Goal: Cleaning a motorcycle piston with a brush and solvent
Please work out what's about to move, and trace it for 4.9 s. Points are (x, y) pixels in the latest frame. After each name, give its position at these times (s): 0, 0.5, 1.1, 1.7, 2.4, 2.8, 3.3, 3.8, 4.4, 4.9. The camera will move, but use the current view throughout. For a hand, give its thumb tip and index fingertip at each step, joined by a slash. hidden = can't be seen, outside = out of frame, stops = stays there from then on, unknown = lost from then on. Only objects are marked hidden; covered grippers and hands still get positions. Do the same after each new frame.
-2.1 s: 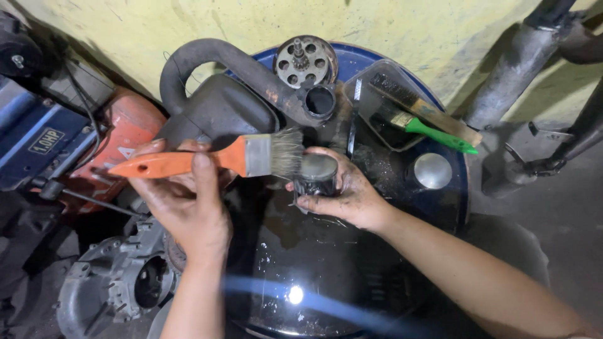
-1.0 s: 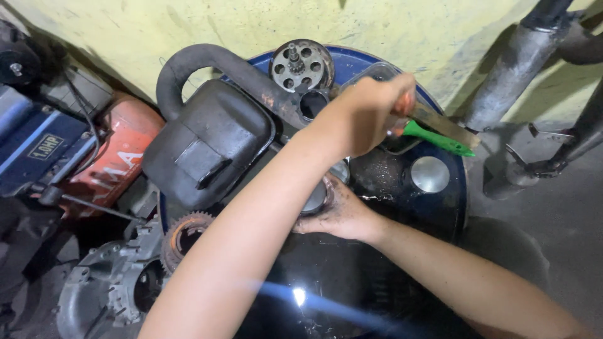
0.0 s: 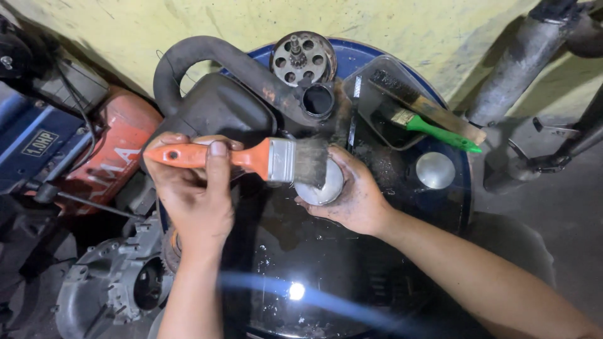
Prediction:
orange-handled paintbrush: (245, 158) (266, 173) (241, 164) (251, 166) (251, 163) (242, 159) (236, 154) (239, 154) (232, 151) (230, 153)
metal motorcycle piston: (320, 184) (327, 184) (321, 188) (324, 174) (319, 173) (329, 177) (334, 164) (327, 162) (328, 170) (325, 161)
left hand: (221, 147)/(189, 145) (237, 159)/(205, 151) (215, 147)/(182, 140) (223, 148)/(188, 139) (221, 147)/(191, 137) (209, 144)/(184, 136) (202, 140)/(177, 133) (205, 143)/(180, 136) (193, 140)/(170, 134) (193, 142)/(168, 133)
right hand: (330, 165)/(318, 146) (307, 200)/(309, 158) (299, 210)/(311, 165) (338, 145)/(298, 160) (328, 158)/(309, 131) (328, 164)/(310, 138) (345, 135)/(312, 143) (342, 129)/(305, 142) (328, 154)/(312, 147) (334, 145)/(305, 127)

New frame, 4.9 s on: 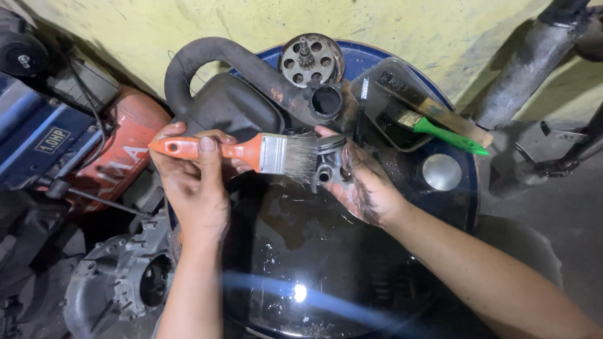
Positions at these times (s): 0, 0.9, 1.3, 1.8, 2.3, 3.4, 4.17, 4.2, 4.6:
orange-handled paintbrush: (238, 152) (248, 175) (249, 173) (236, 163) (228, 157) (216, 148) stops
metal motorcycle piston: (332, 161) (327, 159) (327, 159) (329, 163) (332, 167) (325, 166) (323, 170) (323, 172) (326, 177)
left hand: (203, 140)/(179, 131) (230, 159)/(199, 140) (227, 153)/(202, 138) (210, 145)/(182, 139) (192, 145)/(164, 131) (192, 149)/(146, 124) (191, 151)/(143, 126) stops
right hand: (341, 145)/(312, 127) (347, 157)/(318, 131) (349, 154)/(317, 132) (350, 143)/(314, 133) (358, 144)/(312, 132) (327, 188)/(314, 133) (327, 192)/(316, 133) (327, 195)/(315, 134) (324, 206)/(313, 136)

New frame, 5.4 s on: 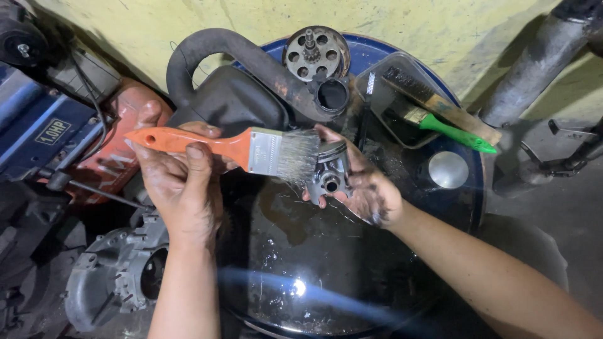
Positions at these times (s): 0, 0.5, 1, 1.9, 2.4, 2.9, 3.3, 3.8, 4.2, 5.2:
orange-handled paintbrush: (229, 148) (224, 143) (238, 145) (262, 163) (243, 154) (239, 153) (237, 159) (221, 152) (227, 154) (223, 151)
metal motorcycle piston: (329, 170) (330, 160) (330, 165) (333, 169) (331, 172) (327, 166) (326, 165) (329, 168) (316, 169) (328, 173)
left hand: (196, 146)/(154, 113) (192, 136)/(151, 108) (211, 135)/(176, 111) (241, 153)/(214, 126) (221, 149)/(191, 124) (215, 145)/(184, 119) (220, 149)/(189, 119) (195, 144)/(160, 110) (205, 142)/(169, 108) (196, 137)/(162, 108)
right hand: (348, 184)/(315, 127) (342, 164)/(336, 130) (348, 174)/(316, 130) (360, 190)/(309, 141) (334, 183)/(320, 152) (352, 168)/(333, 163) (348, 158)/(310, 136) (327, 206)/(310, 139) (329, 197)/(319, 124) (332, 199)/(317, 144)

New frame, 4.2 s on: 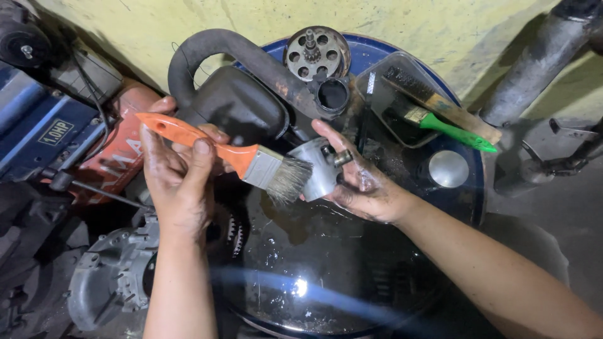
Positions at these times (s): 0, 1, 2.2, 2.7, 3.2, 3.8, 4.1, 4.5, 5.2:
orange-handled paintbrush: (227, 154) (223, 151) (230, 154) (224, 156) (221, 144) (234, 147) (232, 148) (234, 148) (237, 150)
metal motorcycle piston: (316, 169) (328, 172) (324, 173) (324, 167) (330, 166) (336, 160) (328, 167) stops
left hand: (205, 142)/(170, 108) (196, 138)/(163, 109) (202, 145)/(171, 117) (206, 154)/(170, 128) (189, 137)/(152, 131) (207, 141)/(169, 133) (203, 142)/(165, 132) (208, 140)/(174, 138) (213, 141)/(176, 135)
right hand: (329, 196)/(318, 124) (332, 198)/(317, 143) (336, 175)/(306, 146) (322, 190)/(314, 152) (325, 186)/(313, 141) (321, 183)/(332, 126) (324, 183)/(320, 135) (314, 193)/(324, 138) (313, 201)/(331, 144)

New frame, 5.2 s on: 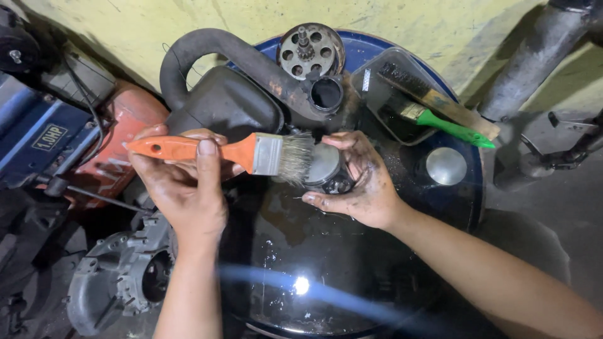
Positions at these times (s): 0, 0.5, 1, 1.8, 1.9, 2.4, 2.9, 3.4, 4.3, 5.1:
orange-handled paintbrush: (229, 152) (228, 145) (227, 147) (217, 148) (216, 147) (217, 144) (222, 146) (229, 147) (229, 149) (307, 153)
metal motorcycle piston: (326, 169) (331, 170) (336, 167) (340, 170) (339, 170) (322, 164) (327, 163) (330, 168) (330, 163) (320, 177)
left hand: (204, 142)/(167, 137) (198, 136)/(166, 127) (198, 141)/(161, 135) (183, 146)/(146, 138) (181, 146)/(145, 138) (186, 140)/(151, 137) (192, 143)/(156, 133) (203, 143)/(167, 139) (206, 146)/(169, 147) (310, 170)/(300, 161)
right hand: (309, 201)/(326, 143) (346, 159)/(309, 145) (355, 159)/(317, 159) (362, 147)/(310, 146) (365, 161)/(308, 145) (341, 156)/(312, 125) (326, 185)/(315, 148) (332, 171)/(321, 140) (324, 174)/(319, 136) (308, 188)/(305, 161)

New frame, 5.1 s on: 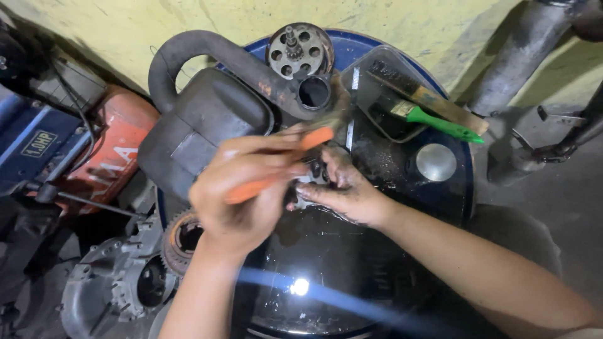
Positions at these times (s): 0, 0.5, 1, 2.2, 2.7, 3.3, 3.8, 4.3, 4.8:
orange-handled paintbrush: (292, 155) (347, 156) (371, 157) (382, 154) (397, 113) (398, 105) stops
metal motorcycle piston: (311, 179) (339, 187) (342, 170) hidden hidden (345, 165) (311, 165) (322, 158) (329, 152)
thin dark metal blade: (352, 106) (352, 106) (352, 106) (352, 106) (352, 106) (318, 99) (278, 91) (257, 152) (282, 161)
left hand: (295, 173)/(285, 165) (413, 107)/(445, 111) (357, 124)/(362, 123) (387, 135)/(372, 125) (388, 91)/(401, 80) (363, 121)/(371, 107) (248, 135)/(252, 112) (231, 159)/(232, 153) (257, 162)/(254, 158)
right hand: (300, 190)/(296, 163) (302, 202)/(295, 184) (296, 201)/(289, 176) (297, 197)/(289, 184) (295, 201)/(286, 185) (297, 200)/(286, 180) (300, 188)/(299, 140) (316, 169)/(318, 118) (309, 181)/(317, 117)

